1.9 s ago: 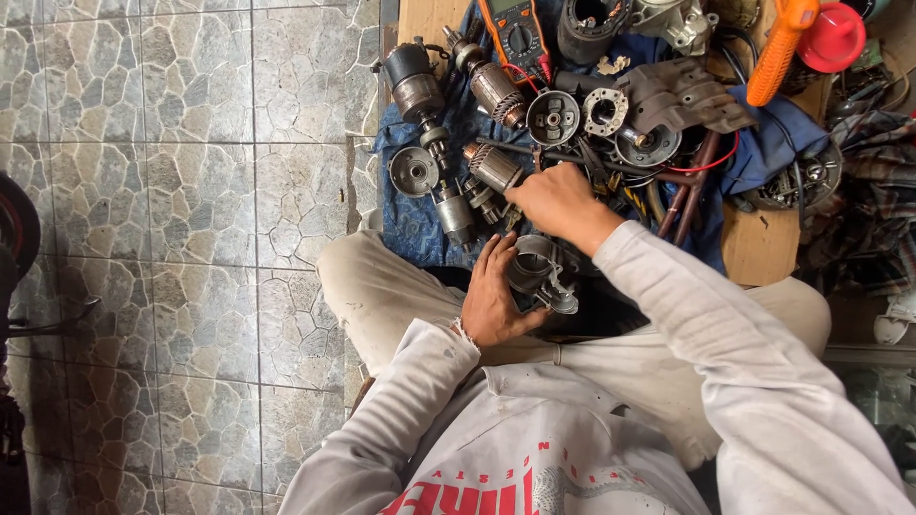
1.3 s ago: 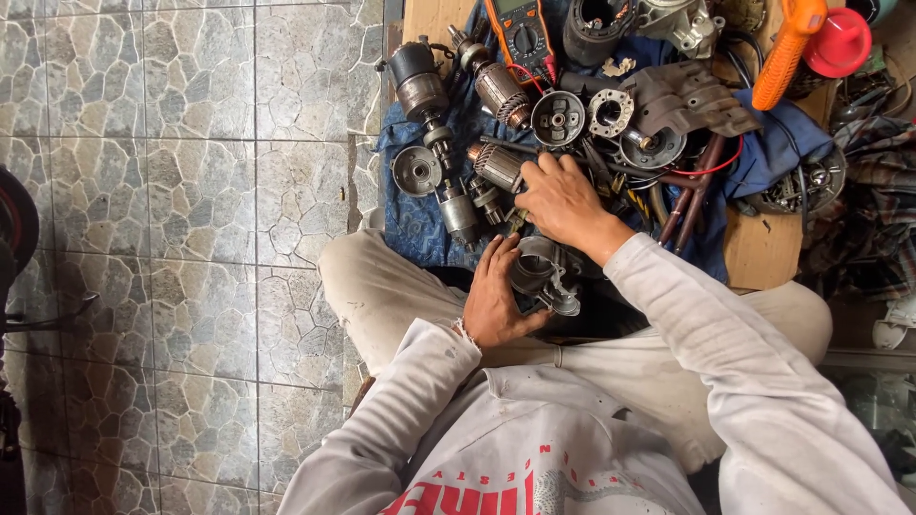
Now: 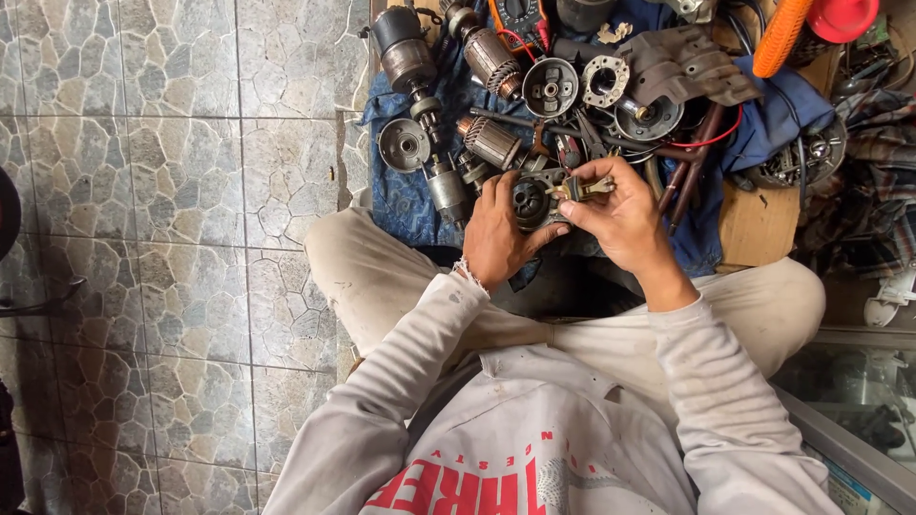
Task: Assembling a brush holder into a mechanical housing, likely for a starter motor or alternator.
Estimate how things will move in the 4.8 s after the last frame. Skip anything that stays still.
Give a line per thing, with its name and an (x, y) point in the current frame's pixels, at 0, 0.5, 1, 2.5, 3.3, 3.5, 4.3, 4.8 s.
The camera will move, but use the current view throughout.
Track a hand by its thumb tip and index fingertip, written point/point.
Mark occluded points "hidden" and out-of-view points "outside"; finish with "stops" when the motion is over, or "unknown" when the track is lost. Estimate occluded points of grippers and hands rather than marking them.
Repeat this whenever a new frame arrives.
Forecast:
yellowish brush holder: (580, 189) (541, 201) (544, 204) (550, 204) (547, 205) (546, 201) (551, 206) (551, 207)
left hand: (564, 228)/(515, 171) (554, 218)/(515, 167) (560, 222)/(531, 182) (563, 226)/(526, 182) (559, 229)/(521, 187) (558, 228)/(522, 187) (559, 232)/(525, 186) (560, 235)/(532, 184)
right hand: (562, 208)/(575, 170) (540, 212)/(552, 190) (551, 210)/(565, 190) (566, 196)/(579, 184) (553, 206)/(564, 169) (552, 206)/(561, 168) (564, 203)/(560, 194) (578, 213)/(553, 209)

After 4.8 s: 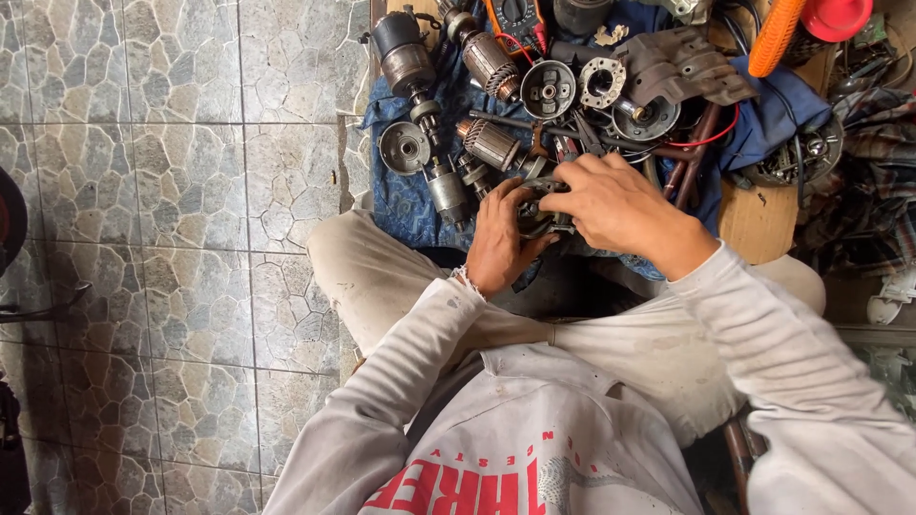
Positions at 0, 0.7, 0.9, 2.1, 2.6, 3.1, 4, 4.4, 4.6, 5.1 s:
cast aluminium starter housing: (538, 209) (519, 189) (520, 188) (504, 187) stops
yellowish brush holder: (551, 209) (574, 148) (569, 175) (582, 188) (553, 197) (574, 176) (518, 216) (506, 196) stops
left hand: (560, 236)/(532, 187) (539, 207)/(486, 166) (542, 207)/(489, 164) (856, 438)/(842, 366) unknown
right hand: (578, 215)/(553, 211) (591, 174)/(584, 141) (589, 187)/(580, 157) (599, 207)/(591, 177) (580, 216)/(571, 185) (588, 193)/(580, 166) (612, 190)/(613, 170) (586, 202)/(615, 158) (603, 195)/(613, 171) (594, 194)/(610, 165)

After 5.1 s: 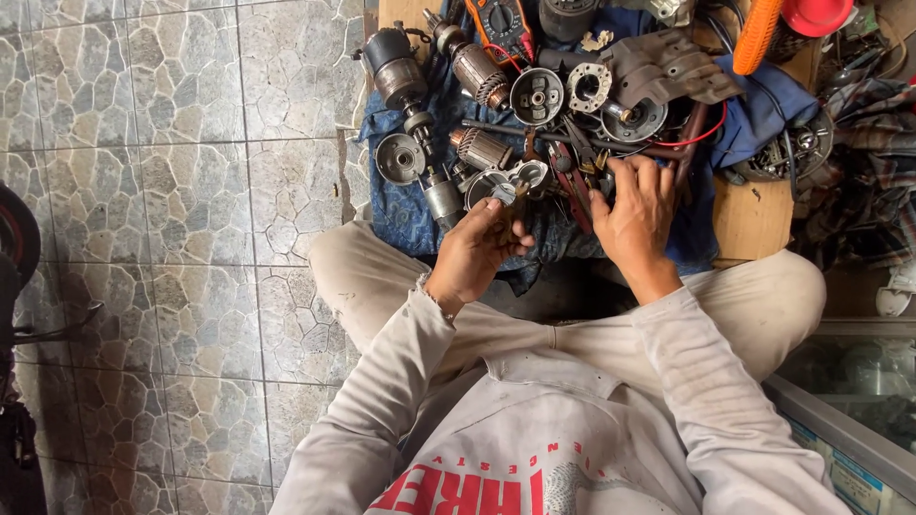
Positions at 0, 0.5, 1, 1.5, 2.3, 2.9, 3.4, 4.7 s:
yellowish brush holder: (508, 199) (515, 203) (500, 200) (508, 207) (497, 205) (489, 222) (414, 191) (517, 215)
yellow and black handled pliers: (588, 153) (590, 161) (600, 155) (584, 137) stops
left hand: (491, 203)/(508, 212) (495, 203)/(513, 209) (488, 208)/(499, 188) (501, 219)/(502, 197) (496, 213)/(497, 196) (473, 201)/(475, 192) (392, 174)/(392, 167) (500, 215)/(511, 193)
right hand: (595, 194)/(610, 164) (586, 184)/(595, 154) (603, 171)/(606, 142) (593, 153)/(594, 127) (612, 200)/(613, 177) (597, 202)/(594, 190) (581, 189)/(575, 183) (656, 160)/(664, 155)

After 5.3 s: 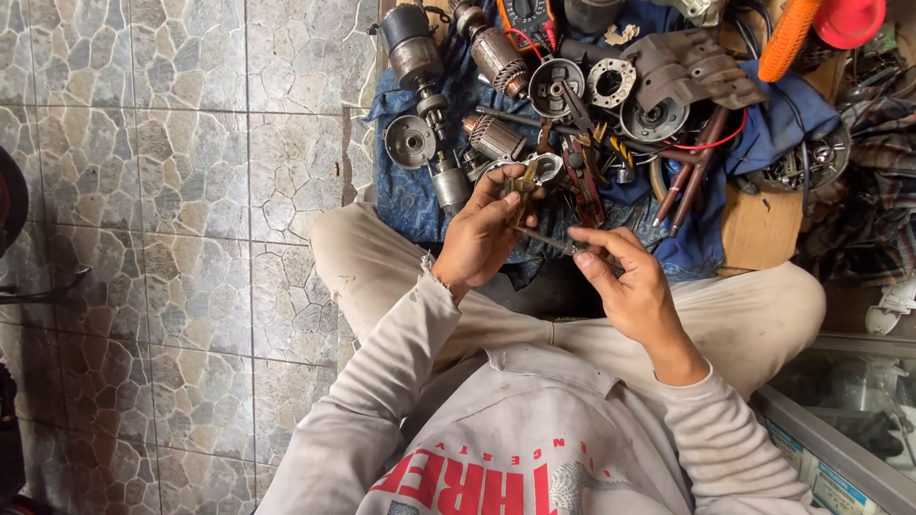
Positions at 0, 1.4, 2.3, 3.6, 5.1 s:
yellowish brush holder: (521, 189) (521, 191) (531, 211) (536, 191) (542, 219)
slim metal screwdriver: (567, 248) (574, 225) (590, 221) stops
left hand: (515, 195)/(520, 167) (520, 201)/(527, 176) (530, 225)/(536, 192) (540, 209)/(536, 183) (523, 220)/(550, 203)
right hand: (580, 254)/(576, 230) (580, 239)/(573, 220) (607, 233)/(593, 220) (593, 226)/(585, 213) (610, 228)/(596, 219)

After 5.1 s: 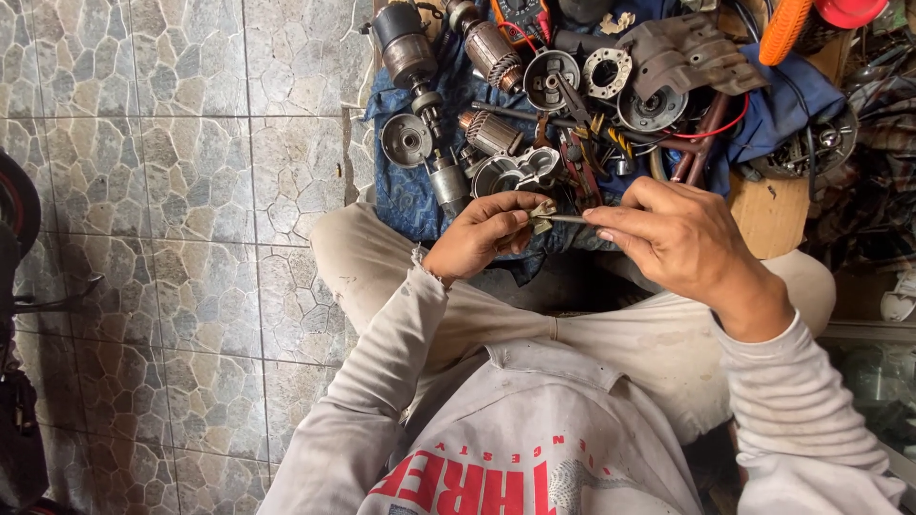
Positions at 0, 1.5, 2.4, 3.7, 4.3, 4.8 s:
yellowish brush holder: (540, 217) (532, 186) (536, 183) (549, 216) (587, 200) (569, 218)
slim metal screwdriver: (580, 220) (568, 231) (558, 238) (587, 240) (627, 222) (610, 209)
left hand: (520, 219)/(547, 201) (542, 205)/(528, 174) (540, 203)/(533, 165) (558, 231)/(548, 189) (592, 215)/(580, 191) (569, 233)/(559, 207)
right hand: (607, 226)/(592, 216) (583, 251)/(567, 220) (574, 249)/(560, 220) (600, 258)/(586, 237) (638, 242)/(625, 219) (608, 230)/(603, 218)

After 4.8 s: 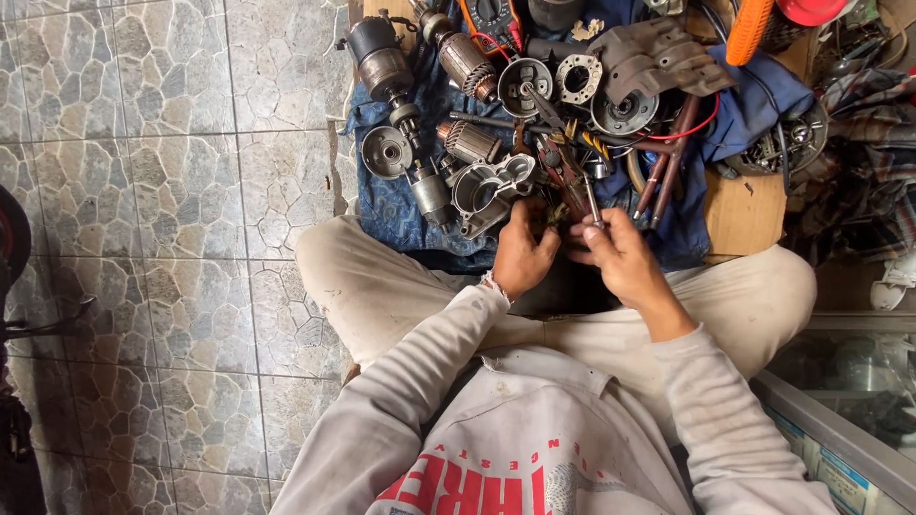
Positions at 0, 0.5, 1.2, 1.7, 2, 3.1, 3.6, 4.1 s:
slim metal screwdriver: (594, 206) (598, 220) (586, 234) (579, 231) (574, 232) (586, 220) (583, 220) (579, 225)
right hand: (593, 226)/(588, 215) (601, 238)/(598, 207) (596, 252)/(584, 237) (588, 254)/(578, 235) (584, 255)/(576, 234) (600, 233)/(588, 222) (594, 230)/(581, 222) (592, 235)/(578, 227)

